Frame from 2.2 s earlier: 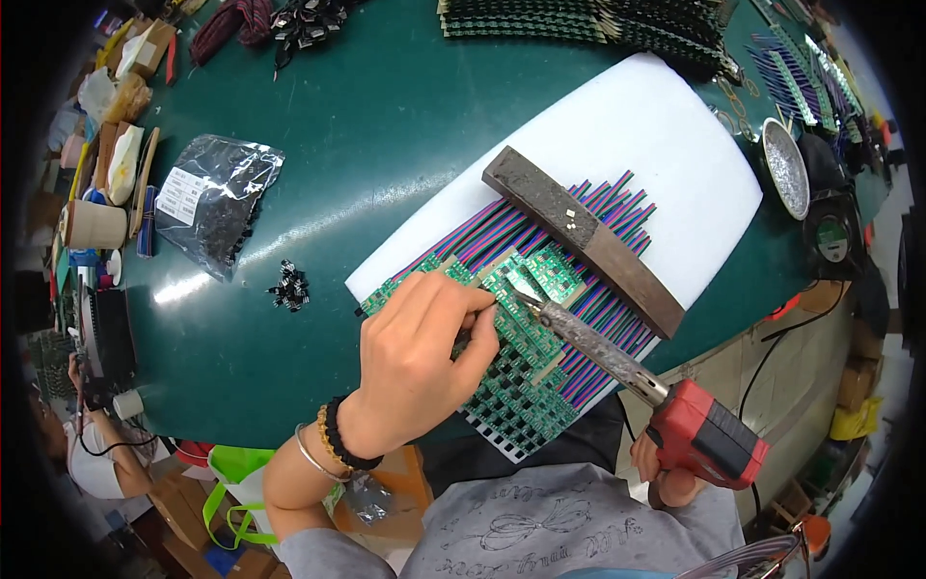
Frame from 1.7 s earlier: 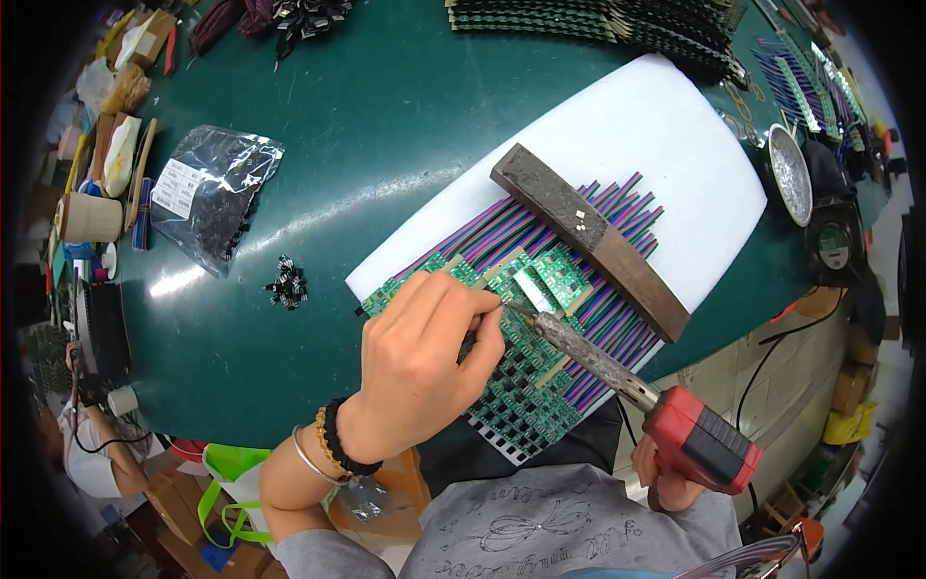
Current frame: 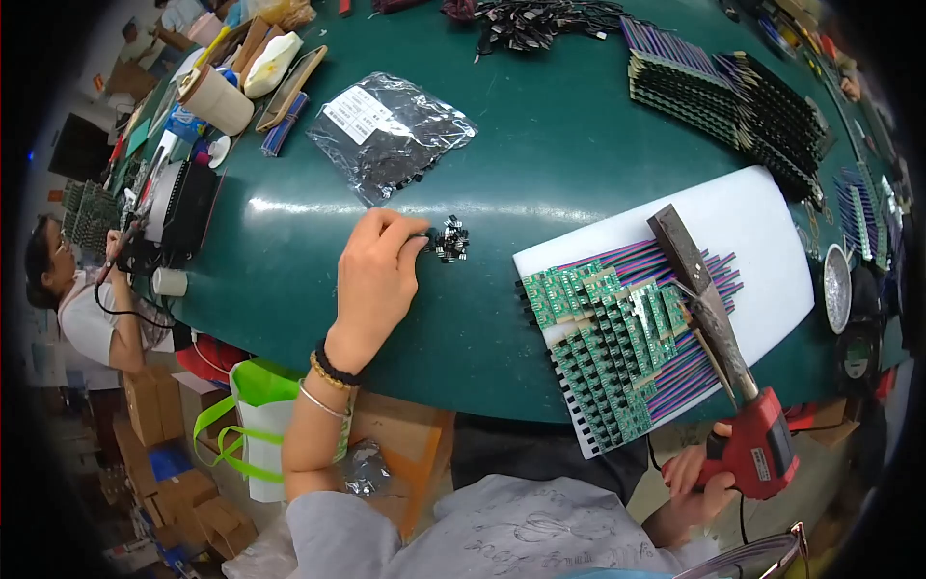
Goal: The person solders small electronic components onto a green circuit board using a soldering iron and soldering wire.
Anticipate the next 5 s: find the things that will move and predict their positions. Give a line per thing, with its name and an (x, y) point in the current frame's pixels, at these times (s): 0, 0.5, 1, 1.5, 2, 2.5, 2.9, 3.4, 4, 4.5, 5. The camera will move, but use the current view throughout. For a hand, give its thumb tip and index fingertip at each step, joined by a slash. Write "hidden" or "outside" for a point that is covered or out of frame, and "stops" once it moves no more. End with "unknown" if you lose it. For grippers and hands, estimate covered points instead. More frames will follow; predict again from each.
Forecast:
red and black soldering gun: (754, 414) (753, 421) (753, 430) (738, 416) (732, 408) (741, 445) (709, 464) (712, 466) (714, 470) (728, 452) (755, 425)
small black electronic component: (430, 233) hidden hidden hidden hidden (628, 328) (633, 328) (633, 329) (630, 330) (628, 324) hidden
left hand: (423, 240)/(423, 231) (603, 464)/(640, 447) (671, 476)/(680, 466) (657, 483)/(670, 472) (619, 479)/(649, 456) (614, 334)/(620, 327) (614, 335)/(620, 329) (616, 331)/(627, 323) (614, 333)/(622, 325) (611, 332)/(615, 326) (415, 237)/(415, 221)
right hand: (731, 485)/(722, 418) (693, 472)/(716, 417) (665, 472)/(718, 425) (652, 481)/(700, 419) (654, 467)/(698, 415) (701, 529)/(710, 436) (679, 502)/(671, 508) (676, 512)/(684, 511) (694, 527)/(684, 487) (699, 535)/(694, 449) (726, 497)/(711, 430)

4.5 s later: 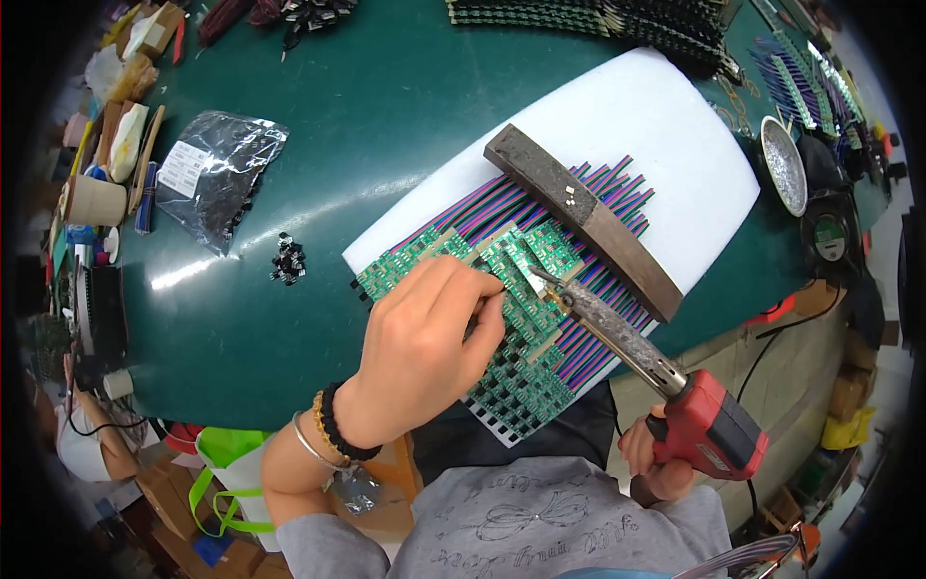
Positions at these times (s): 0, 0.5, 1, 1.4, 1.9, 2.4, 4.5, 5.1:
red and black soldering gun: (692, 397) (719, 357) (707, 372) (691, 380) (677, 360) (667, 354) (666, 414) (683, 419)
small black electronic component: hidden hidden hidden hidden hidden (604, 446) (519, 306) (522, 306)
left hand: (489, 304)/(486, 298) (267, 270)/(261, 255) (375, 380)/(380, 366) (618, 466)/(614, 455) (584, 470)/(604, 444) (567, 475)/(591, 442) (502, 318)/(505, 312) (507, 316)/(511, 312)
right hand: (678, 500)/(648, 401) (702, 450)/(666, 371) (679, 460)/(663, 374) (615, 454)/(613, 421) (605, 449)/(626, 390) (601, 451)/(622, 380) (635, 463)/(642, 466) (650, 462)/(650, 471)

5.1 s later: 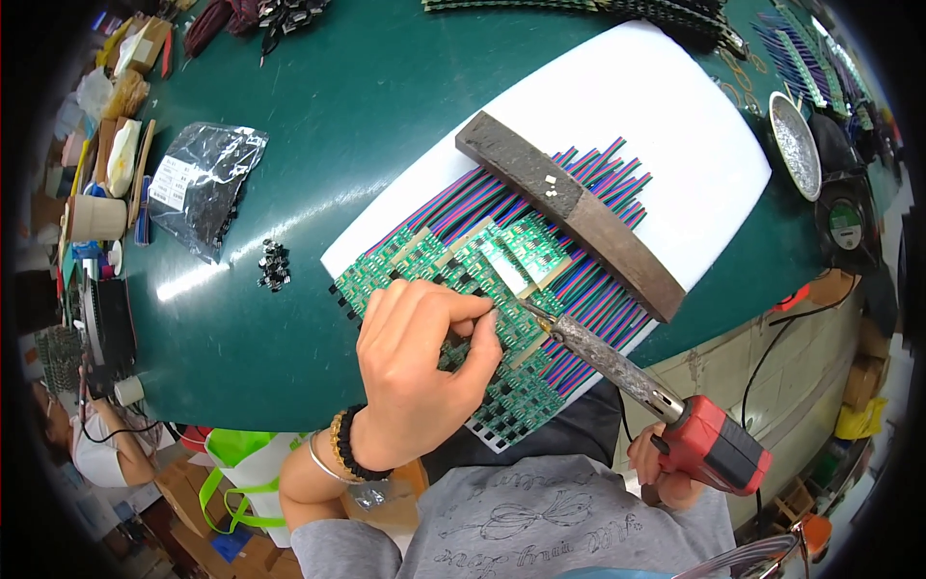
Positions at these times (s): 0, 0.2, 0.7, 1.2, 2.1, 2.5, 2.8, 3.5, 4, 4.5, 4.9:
red and black soldering gun: (686, 420) (723, 401) (838, 260) (799, 307) (667, 356) (674, 343) (658, 348) (674, 414) (678, 420) (673, 418) (699, 419)
small black electronic component: hidden hidden hidden (271, 265) hidden hidden (586, 454) (499, 324) stops
left hand: (481, 317)/(481, 316) (454, 328)/(454, 325) (447, 329)/(439, 317) (264, 281)/(257, 265) (584, 465)/(596, 462) (570, 466)/(590, 454) (550, 472)/(571, 448) (481, 334)/(479, 329) stops
right hand: (650, 465)/(649, 475) (691, 471)/(694, 398) (814, 304)/(815, 275) (765, 378)/(776, 316) (601, 461)/(628, 367) (595, 446)/(630, 374) (591, 440)/(615, 377) (684, 502)/(649, 466) (677, 499)/(652, 472) (670, 471)/(647, 458) (695, 493)/(672, 418)

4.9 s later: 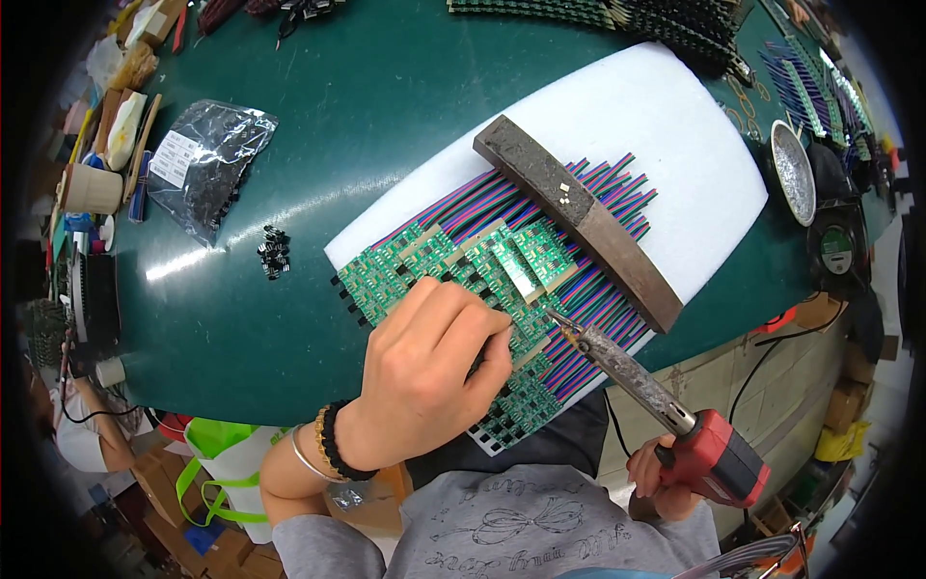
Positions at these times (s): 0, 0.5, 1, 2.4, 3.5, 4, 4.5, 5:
red and black soldering gun: (693, 431) (732, 387) (722, 376) (696, 373) (664, 434) (666, 431) (675, 439) (672, 441)
small black electronic component: hidden hidden (296, 265) hidden (517, 339) (518, 339) (519, 338) hidden
left hand: (492, 333)/(494, 327) (429, 328)/(415, 319) (296, 277)/(284, 282) (565, 496)/(590, 463) (498, 351)/(500, 340) stops
right hand: (687, 503)/(667, 429) (709, 468)/(695, 387) (702, 459)/(688, 387) (613, 447)/(654, 387) (653, 504)/(640, 488) (642, 482)/(639, 489) (675, 512)/(649, 491) (672, 502)/(651, 478)

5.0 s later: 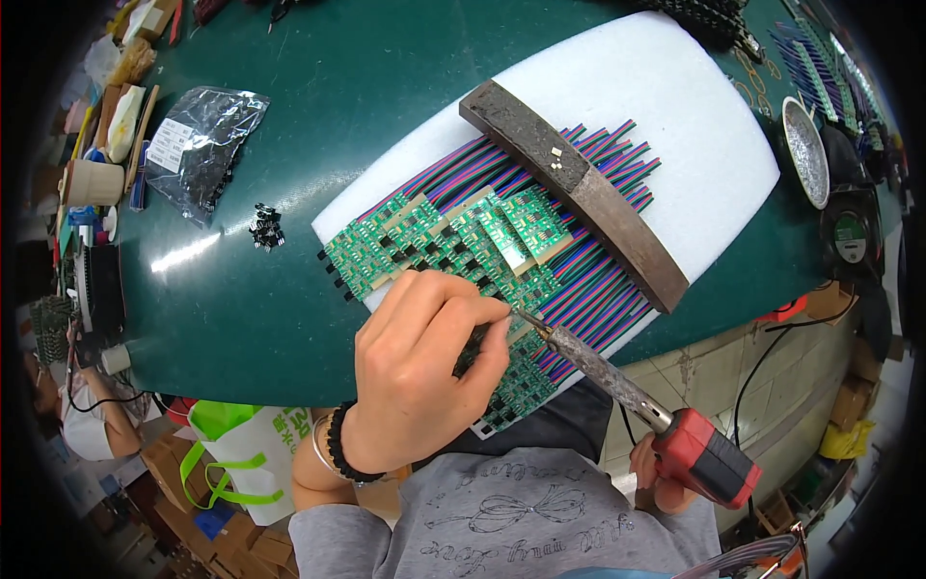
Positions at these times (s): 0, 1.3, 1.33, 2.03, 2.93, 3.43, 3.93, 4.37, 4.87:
red and black soldering gun: (676, 428) (735, 392) (740, 385) (731, 340) (692, 338) (676, 344) (724, 372) (690, 398) (674, 400)
small black electronic component: hidden hidden hidden (296, 227) hidden hidden (478, 242) stops
right hand: (672, 493)/(652, 466) (703, 475)/(689, 387) (699, 471)/(689, 382) (680, 401)/(710, 350) (600, 433)/(643, 345) (588, 439)/(606, 355) (695, 502)/(668, 374) (705, 480)/(650, 441) (690, 484)/(660, 462)

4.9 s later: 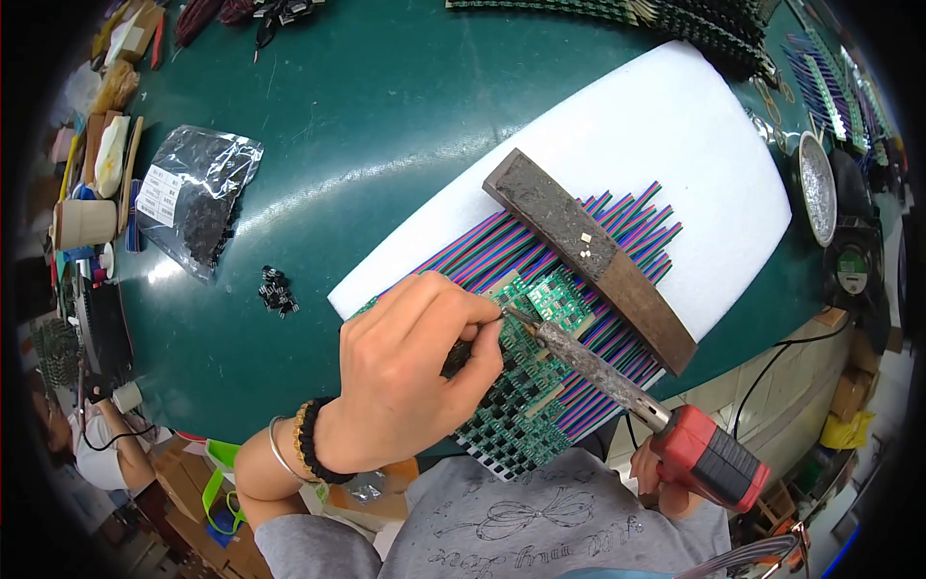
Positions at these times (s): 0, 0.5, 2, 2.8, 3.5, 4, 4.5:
red and black soldering gun: (676, 428) (676, 424) (687, 433) (702, 406) (705, 392) (684, 364) (662, 382)
small black electronic component: (503, 314) (504, 314) hidden (485, 308) hidden hidden hidden
small black electronic component: hidden hidden hidden hidden (302, 282) (430, 375) (590, 461)
right hand: (687, 507)/(661, 483) (678, 486)/(658, 484) (685, 510)/(650, 451) (684, 508)/(650, 406) (685, 476)/(667, 395) (601, 451)/(639, 376) (596, 449)/(618, 408)

